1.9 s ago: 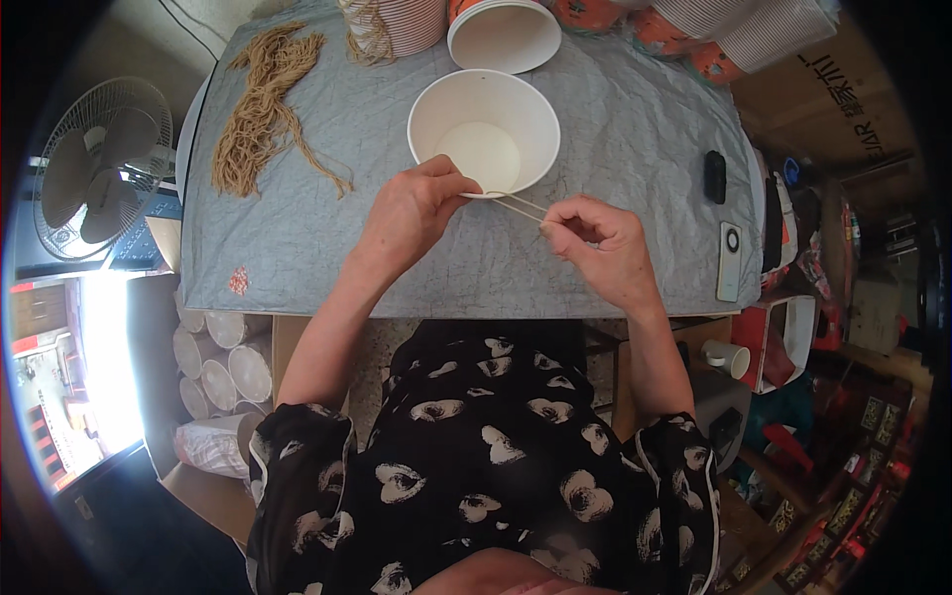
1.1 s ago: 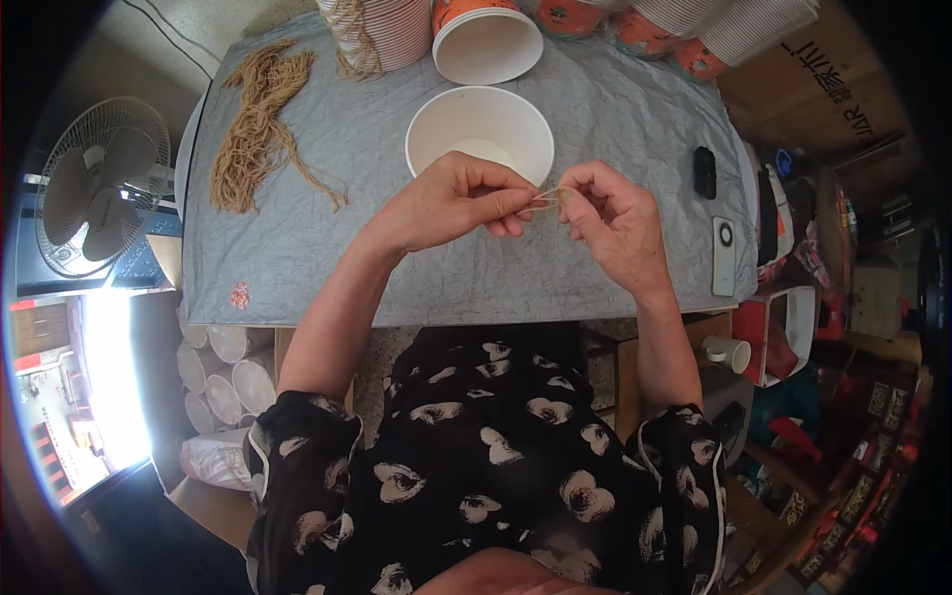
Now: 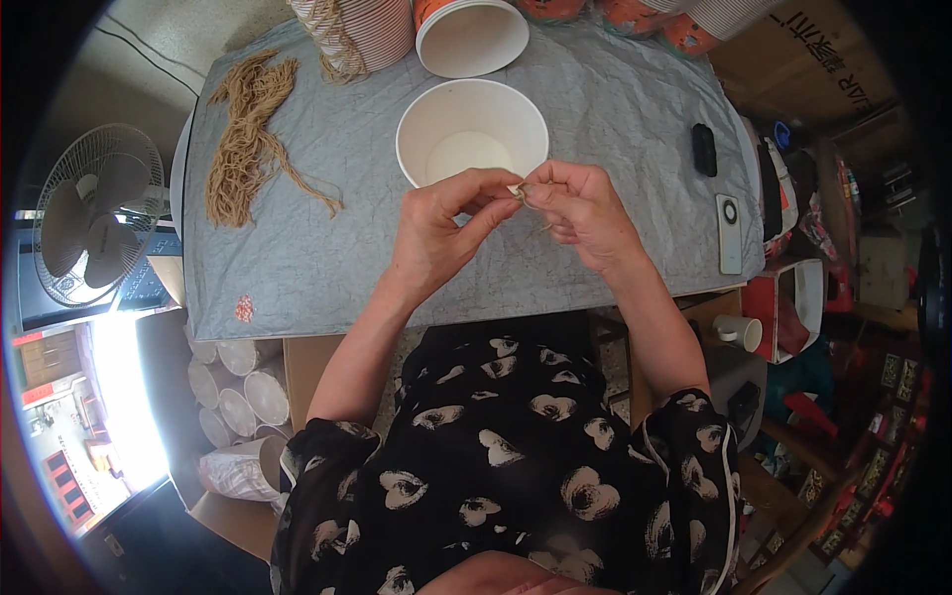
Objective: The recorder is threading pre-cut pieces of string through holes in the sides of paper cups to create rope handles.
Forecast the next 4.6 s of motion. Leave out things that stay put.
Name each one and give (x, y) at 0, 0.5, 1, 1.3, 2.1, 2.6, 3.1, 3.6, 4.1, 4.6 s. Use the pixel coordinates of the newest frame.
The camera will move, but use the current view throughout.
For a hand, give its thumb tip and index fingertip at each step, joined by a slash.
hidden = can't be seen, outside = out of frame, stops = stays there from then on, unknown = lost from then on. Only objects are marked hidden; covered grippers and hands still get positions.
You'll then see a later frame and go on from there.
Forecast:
piece of tan twine: (522, 192) (526, 187) (520, 191) (516, 190) (523, 198) (522, 201) (513, 208) (518, 212) (517, 210) (523, 198)
left hand: (510, 205)/(513, 186) (501, 196)/(504, 183) (504, 189)/(508, 185) (504, 195)/(509, 187) (515, 206)/(518, 200) (513, 204)/(515, 198) (508, 218)/(502, 212) (507, 218)/(500, 213) (509, 213)/(502, 212) (508, 207)/(513, 195)
right hand: (529, 189)/(527, 194) (549, 174)/(543, 173) (522, 207)/(526, 190) (524, 202)/(524, 191) (530, 198)/(527, 198) (529, 195)/(520, 195) (523, 208)/(517, 204) (529, 201)/(519, 202) (524, 207)/(517, 202) (537, 188)/(533, 196)

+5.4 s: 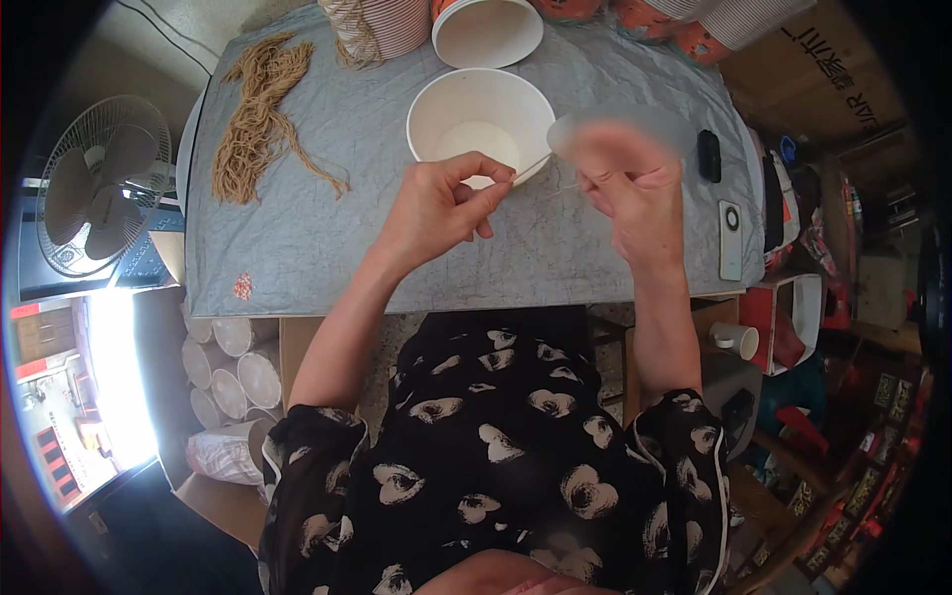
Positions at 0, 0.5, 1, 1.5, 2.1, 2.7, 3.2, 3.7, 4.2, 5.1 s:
white paper cup with orange outside: (480, 126) (447, 119) (450, 121) (450, 121) (450, 121) (457, 118) (479, 156) (446, 204) (448, 201) (451, 182)
piece of tan twine: (538, 164) (530, 138) (580, 194) (522, 152) (507, 213) (560, 34) (479, 135) (432, 190) (433, 188) (432, 173)
left hand: (507, 189)/(510, 186) (497, 180)/(486, 160) (506, 233)/(509, 231) (471, 233)/(469, 227) (479, 240)/(476, 234) (443, 193)/(440, 171) (405, 200)/(415, 171) (382, 273)/(399, 251) (383, 269)/(401, 248) (402, 250)/(406, 233)
right hand: (575, 149)/(566, 153) (628, 139)/(606, 139) (618, 184)/(605, 184) (590, 195)/(589, 178) (501, 233)/(499, 234) (579, 47)/(573, 52) (462, 167)/(468, 178) (446, 249)/(457, 249) (448, 250)/(459, 252) (442, 233)/(451, 235)

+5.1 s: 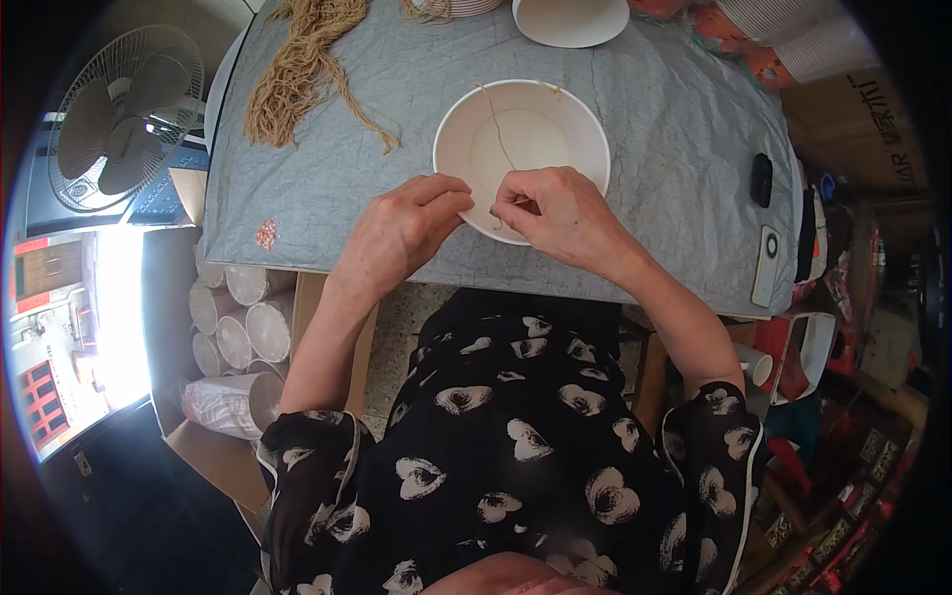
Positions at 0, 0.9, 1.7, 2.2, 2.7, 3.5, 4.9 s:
white paper cup with orange outside: (521, 156) (517, 148) (527, 128) (516, 174) (518, 178) (510, 142) (505, 125)
piece of tan twine: (501, 143) (490, 136) (522, 134) (497, 165) (500, 170) (488, 152) (475, 151)
left hand: (455, 219)/(464, 202) (457, 217)/(466, 194) (488, 192)/(494, 175) (464, 258)/(484, 241) (463, 261)/(482, 245) (480, 223)/(505, 211) (501, 205)/(523, 189)
right hand: (503, 208)/(511, 211) (500, 192)/(501, 187) (523, 173)/(526, 177) (524, 226)/(535, 228) (522, 236)/(533, 237) (524, 197)/(515, 195) (538, 202)/(522, 196)

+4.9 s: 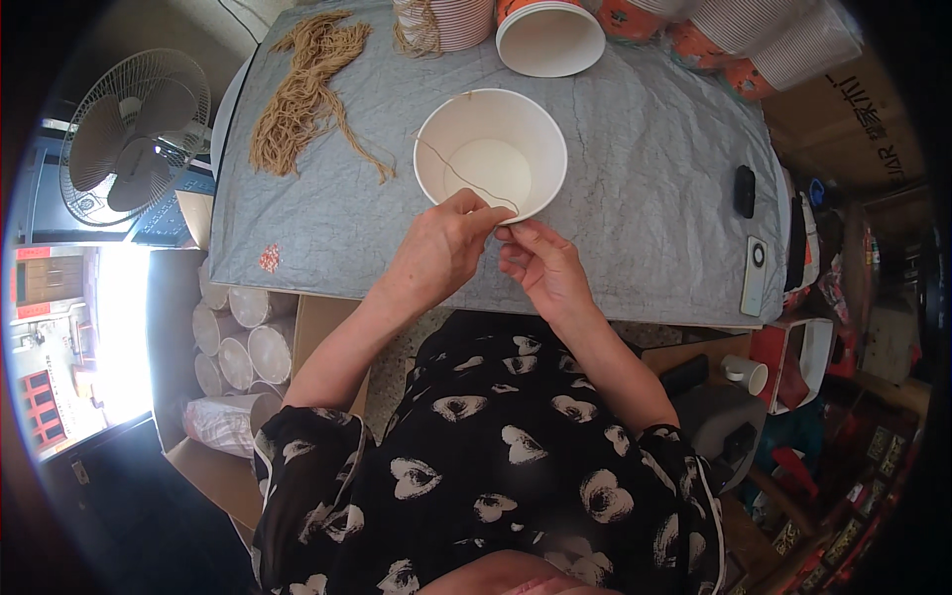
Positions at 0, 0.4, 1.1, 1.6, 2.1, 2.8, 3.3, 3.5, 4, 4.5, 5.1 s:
piece of tan twine: (464, 180) (469, 180) (502, 179) (501, 192) (490, 145) (496, 153) (516, 140) (524, 110) (518, 146) (522, 151) (517, 158)
left hand: (488, 230)/(508, 214) (490, 234)/(511, 215) (521, 229)/(528, 219) (499, 174)/(499, 178) (487, 158)/(502, 168) (500, 187)/(506, 191) (501, 156)/(520, 175) (487, 127)/(514, 168) (490, 164)/(508, 181) (497, 165)/(514, 176) (497, 168)/(505, 174)
right hand: (523, 225)/(508, 220) (515, 229)/(500, 225) (542, 213)/(541, 206) (526, 197)/(525, 196) (515, 185)/(515, 183) (522, 183)/(521, 180) (529, 182)/(523, 175) (516, 164)/(510, 162) (533, 150)/(531, 151) stops

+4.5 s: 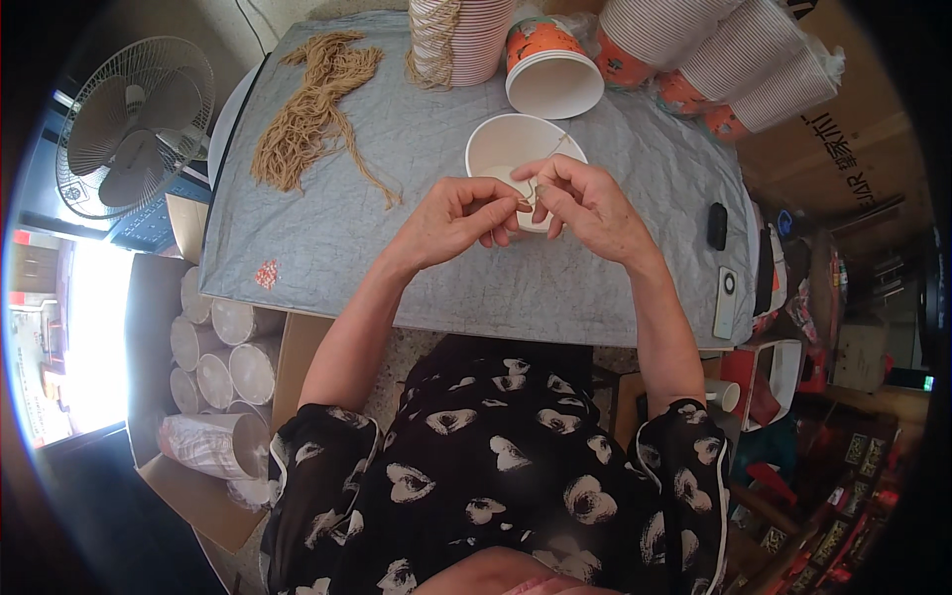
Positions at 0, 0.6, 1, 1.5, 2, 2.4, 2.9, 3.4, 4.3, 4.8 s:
piece of tan twine: (534, 189) (529, 195) (527, 199) (526, 205) (526, 201) (522, 212) (531, 213) (534, 218) (529, 241) (535, 229)
left hand: (512, 201)/(524, 211) (511, 203)/(515, 209) (512, 210)/(513, 203) (513, 215)/(511, 202) (506, 206)/(506, 201) (512, 212)/(513, 206) (523, 220)/(522, 213) (517, 221)/(519, 216) (522, 246)/(517, 241) (523, 234)/(521, 228)
right hand: (541, 189)/(541, 199) (540, 189)/(543, 195) (527, 186)/(528, 195) (525, 193)/(526, 202) (532, 222)/(532, 207) (530, 221)/(530, 215) (534, 211)/(532, 213) (539, 203)/(532, 205) (534, 239)/(534, 241) (541, 221)/(539, 225)

